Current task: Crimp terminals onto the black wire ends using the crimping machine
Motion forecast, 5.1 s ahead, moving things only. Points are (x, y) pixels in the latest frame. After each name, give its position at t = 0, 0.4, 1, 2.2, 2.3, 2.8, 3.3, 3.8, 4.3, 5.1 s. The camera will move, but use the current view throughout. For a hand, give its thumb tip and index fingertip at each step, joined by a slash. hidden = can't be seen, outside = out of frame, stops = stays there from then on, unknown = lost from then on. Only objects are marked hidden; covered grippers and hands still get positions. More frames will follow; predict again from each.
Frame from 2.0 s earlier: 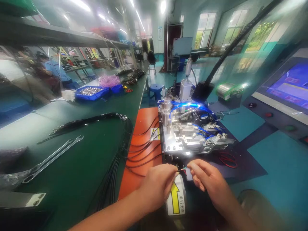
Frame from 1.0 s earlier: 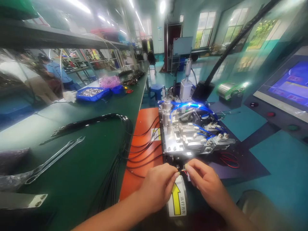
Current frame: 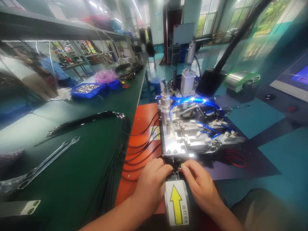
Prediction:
right hand: (183, 166)/(182, 174) (183, 166)/(182, 174) (183, 165)/(182, 173) (183, 166)/(182, 174) (183, 167)/(182, 175) (182, 166)/(182, 174) (187, 174)/(183, 174) (184, 174)/(181, 176) (184, 171)/(183, 176) (183, 169)/(180, 171)

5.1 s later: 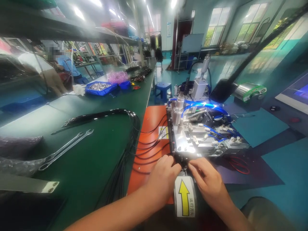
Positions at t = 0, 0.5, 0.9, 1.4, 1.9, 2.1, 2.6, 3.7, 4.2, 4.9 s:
black wire: (183, 168) (183, 169) (184, 167) (182, 168) (182, 169) (183, 169) (171, 179) stops
black wire: hidden hidden hidden hidden hidden hidden hidden hidden (120, 164) (114, 173)
left hand: (175, 171)/(178, 176) (178, 173)/(178, 176) (177, 173)/(177, 175) (172, 172)/(174, 176) (173, 171)/(174, 177) (172, 171)/(173, 176) (154, 145)/(156, 145) (111, 155)/(110, 157) (120, 163)/(119, 168) (124, 157)/(123, 152)
right hand: (191, 166)/(188, 168) (190, 165)/(188, 169) (191, 162)/(189, 169) (189, 164)/(189, 173) (189, 164)/(188, 171) (189, 163)/(187, 170) (192, 212)/(190, 214) unknown

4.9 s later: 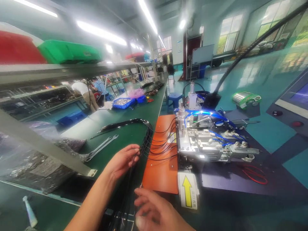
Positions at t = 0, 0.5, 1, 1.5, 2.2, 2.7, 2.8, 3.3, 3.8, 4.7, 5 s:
black wire: (133, 162) (165, 174) (192, 174) (191, 171) (188, 167) stops
left hand: (140, 152)/(139, 149) (157, 176)/(158, 176) (189, 179)/(189, 181) (187, 173)/(192, 173) (185, 170)/(187, 172) (184, 169)/(185, 172) (184, 169)/(185, 172) (185, 170)/(185, 174) (185, 170)/(186, 173) stops
right hand: (137, 228)/(135, 194) (179, 192)/(175, 186) unknown

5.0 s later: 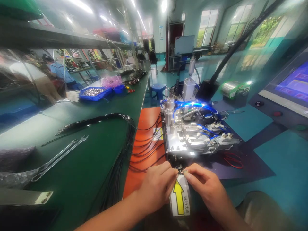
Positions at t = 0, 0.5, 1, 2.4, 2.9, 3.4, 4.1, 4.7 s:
black wire: (179, 172) (180, 174) (179, 172) (181, 178) (180, 179) stops
red-handled scissors: (233, 160) (233, 160) (233, 160) (233, 160) (231, 160) (230, 175) (201, 185) (199, 184)
left hand: (177, 177)/(179, 178) (176, 177)/(181, 177) (174, 176)/(179, 176) (177, 183)/(181, 178) (175, 184)/(181, 181) (178, 185)/(180, 183) (177, 183)/(179, 185) (177, 181)/(180, 184)
right hand: (185, 174)/(183, 177) (186, 178)/(185, 178) (185, 174)/(181, 174) (197, 169)/(193, 169) (233, 160)/(232, 161) (231, 183)/(225, 179) (201, 188)/(201, 185) (201, 184)/(204, 187)

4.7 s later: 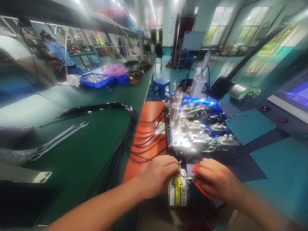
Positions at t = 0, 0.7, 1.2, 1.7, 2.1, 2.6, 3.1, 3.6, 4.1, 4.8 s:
black wire: (180, 174) (181, 174) (181, 173) (181, 174) (181, 174) (181, 173) (181, 170) (181, 169) (180, 166) (180, 166)
red-handled scissors: (197, 179) (200, 176) (199, 178) (199, 177) (199, 176) (208, 168) (216, 166) (219, 165) stops
right hand: (198, 179)/(201, 181) (200, 176)/(203, 179) (198, 178)/(201, 180) (199, 177)/(203, 179) (200, 173)/(204, 179) (204, 168)/(213, 174) (226, 166)/(214, 163) (214, 165)/(209, 160) (194, 169)/(189, 167) (190, 162)/(184, 167)

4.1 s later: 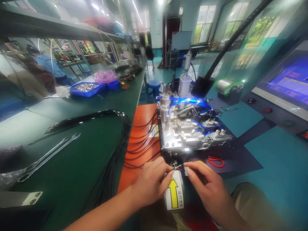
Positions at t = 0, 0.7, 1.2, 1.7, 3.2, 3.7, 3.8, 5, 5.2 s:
left hand: (171, 173)/(172, 175) (171, 173)/(172, 175) (171, 173)/(172, 175) (172, 174)/(173, 175) (165, 167)/(173, 165) (167, 165)/(172, 165) (168, 165)/(172, 165) (166, 167)/(171, 167) (167, 168)/(171, 167)
right hand: (188, 170)/(184, 168) (182, 163)/(178, 169) (181, 164)/(179, 173) (181, 166)/(179, 174) (181, 160)/(181, 168) (179, 160)/(179, 167) unknown

